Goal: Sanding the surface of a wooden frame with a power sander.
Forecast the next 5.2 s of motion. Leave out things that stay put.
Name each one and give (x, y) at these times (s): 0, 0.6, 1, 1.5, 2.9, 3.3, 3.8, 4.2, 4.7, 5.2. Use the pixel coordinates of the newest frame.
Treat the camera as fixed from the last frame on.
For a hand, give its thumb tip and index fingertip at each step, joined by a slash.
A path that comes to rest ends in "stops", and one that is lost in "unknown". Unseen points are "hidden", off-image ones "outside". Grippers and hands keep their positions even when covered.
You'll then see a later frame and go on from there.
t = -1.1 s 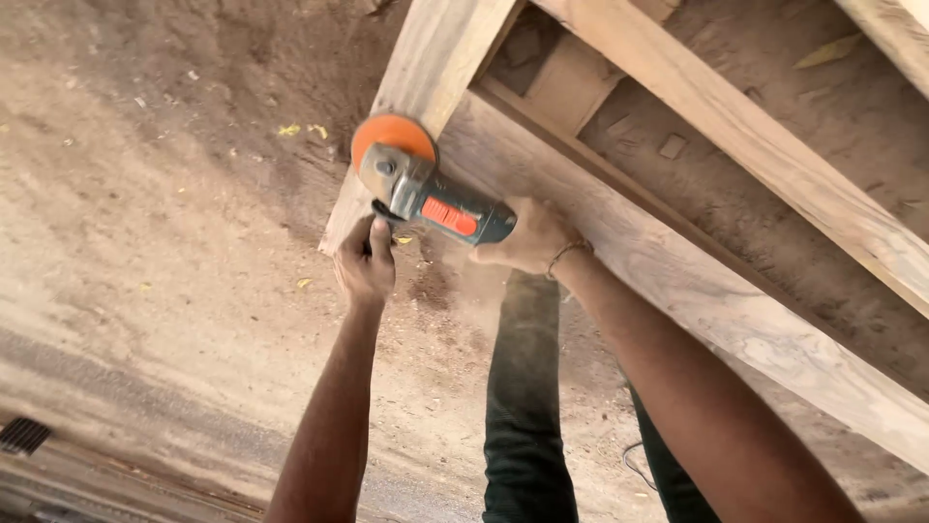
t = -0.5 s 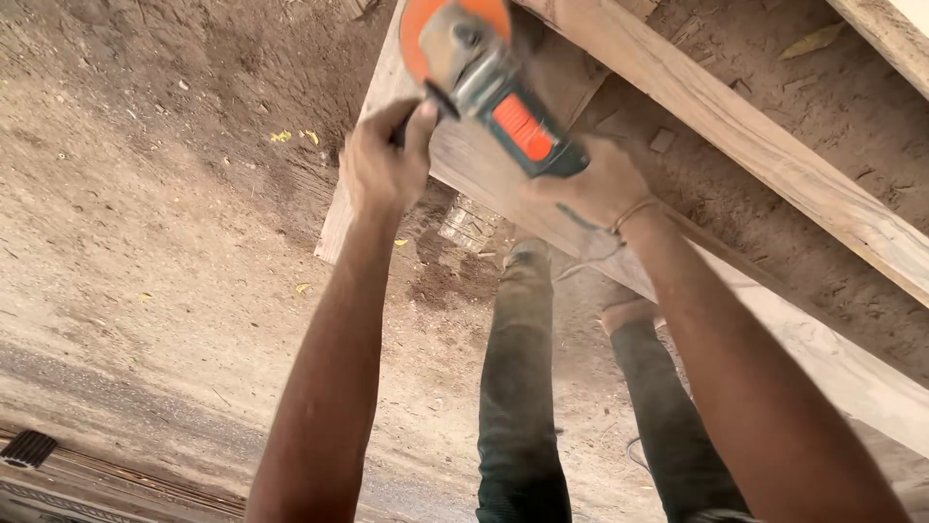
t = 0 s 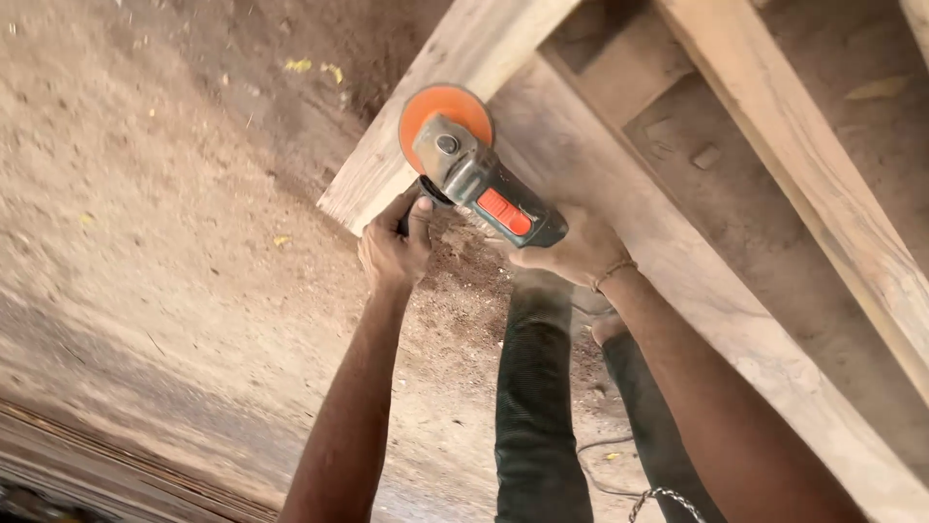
angle grinder sander with orange disc: (476, 176) (376, 264) (541, 130) outside (883, 101) outside (803, 5) (915, 144) outside outside
left hand: (425, 197)/(420, 191) (351, 290)/(364, 282) (483, 172)/(485, 166) outside (841, 61)/(789, 80) outside outside/(683, 5) (871, 109)/(816, 116) outside/(865, 110) outside
right hand: (515, 264)/(533, 219) (413, 322)/(432, 270) (590, 231)/(623, 189) outside (810, 238)/(824, 231) (721, 53)/(761, 25) (772, 138)/(808, 120) (860, 252)/(868, 244) (885, 244)/(889, 229) (804, 44)/(838, 5)

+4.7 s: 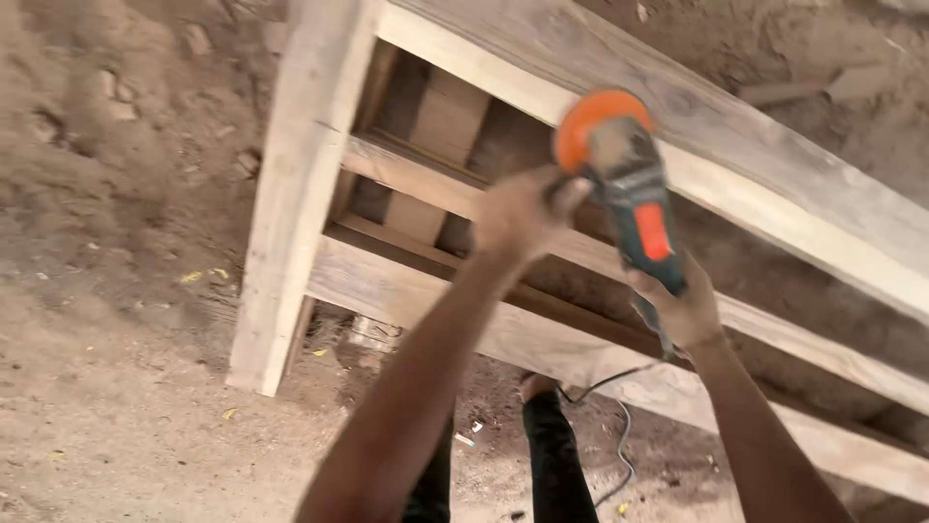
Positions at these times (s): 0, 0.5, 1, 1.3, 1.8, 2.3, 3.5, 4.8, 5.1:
angle grinder sander with orange disc: (633, 189) (416, 90) (377, 16) (435, 89) (407, 73) (471, 77) (779, 250) (751, 280) (759, 259)
left hand: (584, 184)/(562, 191) (358, 107)/(347, 106) (321, 36)/(321, 53) (369, 92)/(369, 105) (341, 85)/(339, 95) (407, 85)/(405, 104) (767, 226)/(726, 227) (733, 262)/(702, 265) (761, 231)/(715, 232)
right hand: (629, 273)/(638, 256) (456, 192)/(484, 150) (428, 127)/(465, 83) (464, 168)/(486, 118) (445, 163)/(474, 115) (507, 171)/(533, 127) (750, 314)/(737, 308) (729, 345)/(729, 334) (726, 311)/(710, 302)

